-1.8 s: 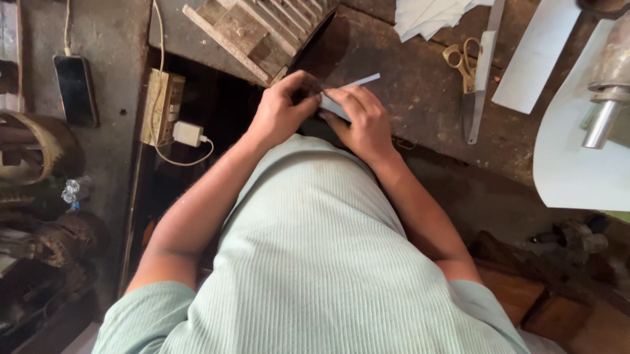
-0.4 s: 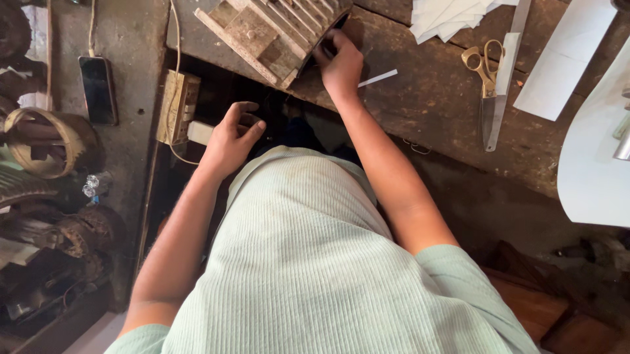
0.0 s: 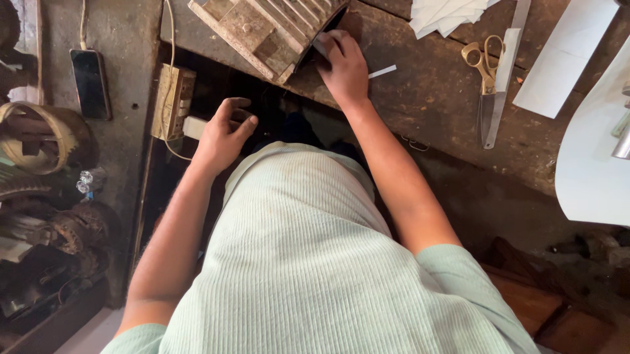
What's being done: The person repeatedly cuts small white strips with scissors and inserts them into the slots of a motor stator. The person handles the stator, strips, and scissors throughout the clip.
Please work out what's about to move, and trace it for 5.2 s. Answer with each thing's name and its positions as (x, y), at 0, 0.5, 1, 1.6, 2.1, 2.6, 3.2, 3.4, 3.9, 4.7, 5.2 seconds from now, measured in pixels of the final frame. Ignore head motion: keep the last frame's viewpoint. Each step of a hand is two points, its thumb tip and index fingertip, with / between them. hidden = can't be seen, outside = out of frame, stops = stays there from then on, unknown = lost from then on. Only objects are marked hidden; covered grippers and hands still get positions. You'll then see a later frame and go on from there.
finned metal motor stator: (271, 28) (271, 28) (274, 27) (296, 27) (347, 35) (331, 30) (329, 26) (324, 24) (320, 21) (279, 9) (282, 10)
small white insulation strip: hidden hidden hidden hidden hidden hidden hidden hidden hidden (415, 27) (423, 69)
left hand: (256, 121)/(247, 103) (254, 115)/(246, 98) (258, 79)/(238, 27) (297, 86)/(272, 47) outside (274, 18)/(275, 18) (274, 29)/(270, 21) (273, 32)/(271, 26) (270, 34)/(272, 24) (215, 14)/(220, 6) (312, 59)/(304, 64)
right hand: (320, 61)/(324, 38) (321, 53)/(329, 42) (322, 54)/(326, 46) (346, 38)/(343, 24) (378, 35)/(365, 29) (395, 41)/(376, 45) (408, 40)/(385, 48) (404, 39)/(380, 46) (410, 44)/(388, 51) (406, 28)/(416, 15) (401, 109)/(409, 94)

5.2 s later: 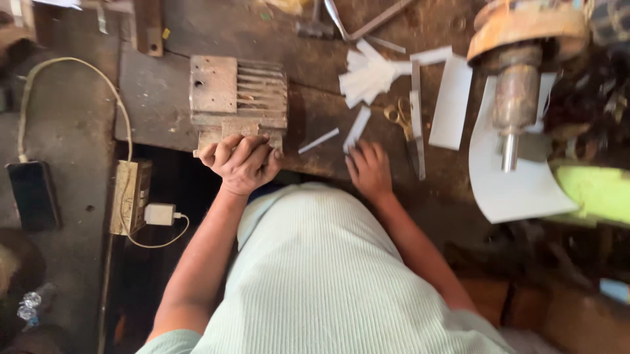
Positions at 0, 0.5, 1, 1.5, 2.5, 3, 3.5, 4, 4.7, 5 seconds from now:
small white insulation strip: (357, 129) (345, 150) (354, 175) (325, 184) (300, 189) (296, 174) (299, 182) (310, 182) (355, 177) (333, 129)
left hand: (275, 144)/(268, 148) (245, 111)/(162, 92) (356, 186)/(357, 170) (328, 180)/(324, 170) (301, 178)/(297, 166) (301, 184)/(292, 149) (301, 179)/(299, 167) (314, 173)/(312, 166) (350, 183)/(349, 174) (365, 145)/(365, 141)
right hand: (348, 162)/(351, 149) (357, 167)/(356, 161) (365, 174)/(366, 165) (336, 189)/(338, 181) (319, 168)/(323, 161) (318, 178)/(319, 160) (311, 186)/(313, 178) (328, 166)/(334, 164) (361, 178)/(366, 177) (390, 135)/(414, 120)

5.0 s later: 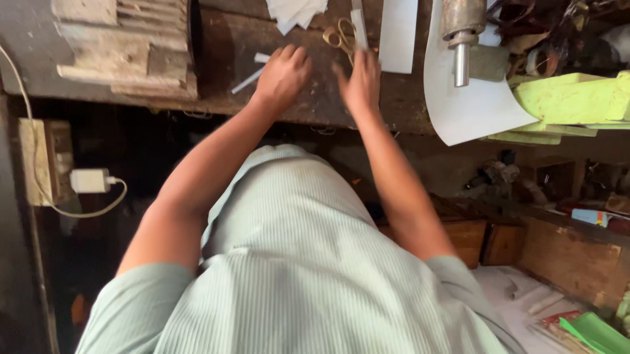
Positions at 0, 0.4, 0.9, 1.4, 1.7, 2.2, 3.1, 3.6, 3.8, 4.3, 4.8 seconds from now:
brass-handled scissors: (345, 44) (331, 66) (329, 68) (346, 52) (360, 71) (359, 69) (326, 46) (326, 52) (341, 34) (344, 54) (344, 54)
small white insulation strip: (266, 58) (294, 59) (296, 58) (284, 62) (328, 68) (325, 68) (289, 50) (289, 49) (274, 54) (247, 76) (203, 36)
left hand: (304, 73)/(305, 69) (311, 93)/(316, 66) (313, 95)/(317, 69) (319, 79)/(325, 67) (334, 105)/(328, 91) (319, 56)/(320, 43) (303, 87)/(312, 57) (310, 77)/(312, 59) (314, 71)/(321, 57) (235, 75)/(231, 65) (200, 129)/(190, 121)
right hand: (333, 62)/(355, 39) (326, 64)/(336, 59) (326, 69)/(331, 65) (333, 51)/(337, 50) (329, 66)/(333, 68) (333, 66)/(335, 63) (314, 49)/(319, 37) (320, 50)/(321, 36) (329, 35)/(346, 19) (245, 89)/(242, 63) (191, 34)/(191, 23)

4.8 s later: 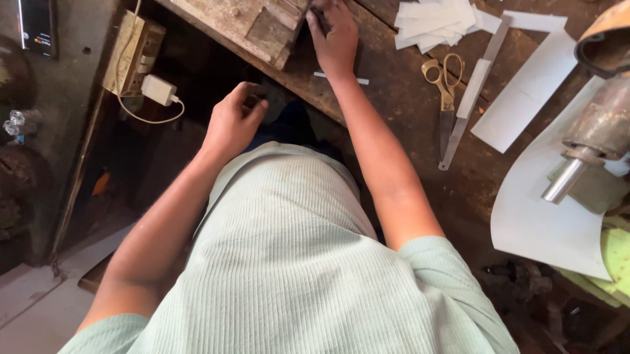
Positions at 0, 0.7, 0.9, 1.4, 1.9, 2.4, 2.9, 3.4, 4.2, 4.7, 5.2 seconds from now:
finned metal motor stator: (251, 25) (251, 25) (251, 25) (251, 25) (252, 15) outside outside outside outside (285, 1) outside
left hand: (265, 104)/(261, 91) (251, 100)/(245, 88) (250, 102)/(245, 89) (239, 100)/(234, 88) (209, 62)/(206, 52) outside outside outside outside outside outside
right hand: (307, 9)/outside (310, 20)/outside (307, 11)/outside (310, 15)/(317, 12) (322, 12)/outside (362, 41)/(357, 30) (375, 37)/(362, 34) (379, 52)/(376, 50) (385, 52)/(378, 50) (382, 52)/(384, 51) (352, 28)/(376, 22)

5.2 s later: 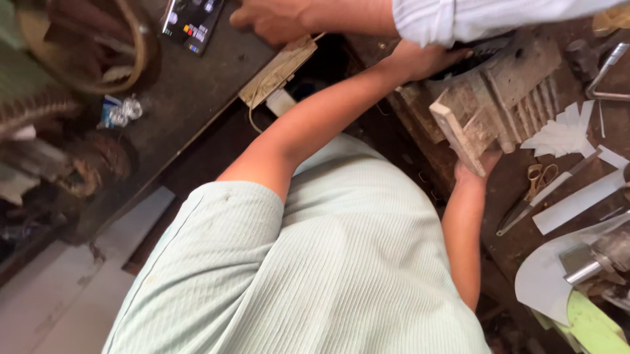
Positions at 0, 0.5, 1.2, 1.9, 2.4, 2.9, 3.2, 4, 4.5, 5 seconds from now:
small white insulation strip: hidden hidden (512, 176) (481, 198) (488, 240) (483, 221) (483, 216) (475, 213) stops
left hand: (478, 46)/(473, 25) (410, 86)/(402, 67) (444, 188)/(444, 182) (455, 222)/(457, 212) (486, 238)/(494, 231) (486, 223)/(496, 219) (495, 220)/(515, 211) (468, 225)/(498, 210) (475, 207)/(488, 197) (479, 210)/(488, 202)
right hand: (493, 120)/(505, 115) (512, 152)/(522, 145) (484, 182)/(499, 177) (459, 214)/(468, 211) (496, 241)/(504, 242) (493, 223)/(500, 227) (496, 211)/(500, 212) (483, 214)/(491, 211) (483, 215)/(493, 215) (486, 212)/(492, 218)

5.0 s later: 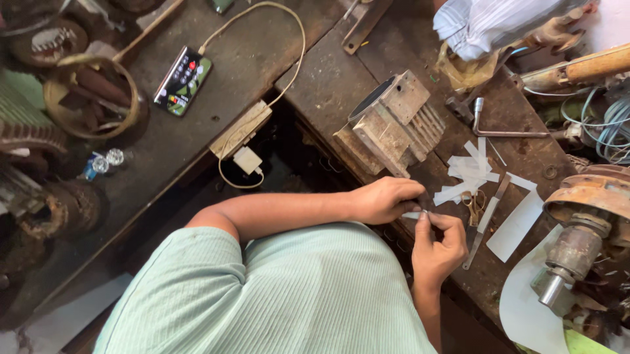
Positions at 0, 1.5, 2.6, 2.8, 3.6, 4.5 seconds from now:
brass-handled scissors: (474, 216) (455, 229) (470, 237) (485, 257) (462, 234) (474, 227)
small white insulation strip: (413, 215) (440, 212) (430, 212) (466, 248) (431, 206) (433, 208)
left hand: (416, 212)/(421, 202) (431, 235)/(447, 226) (449, 239)/(460, 236) (457, 282)/(464, 275) (443, 237)/(445, 231) (451, 236)/(463, 232)
right hand: (423, 214)/(430, 218) (454, 229)/(458, 225) (464, 230)/(461, 228) (469, 243)/(465, 242) (457, 229)/(463, 229) (464, 225)/(485, 227)

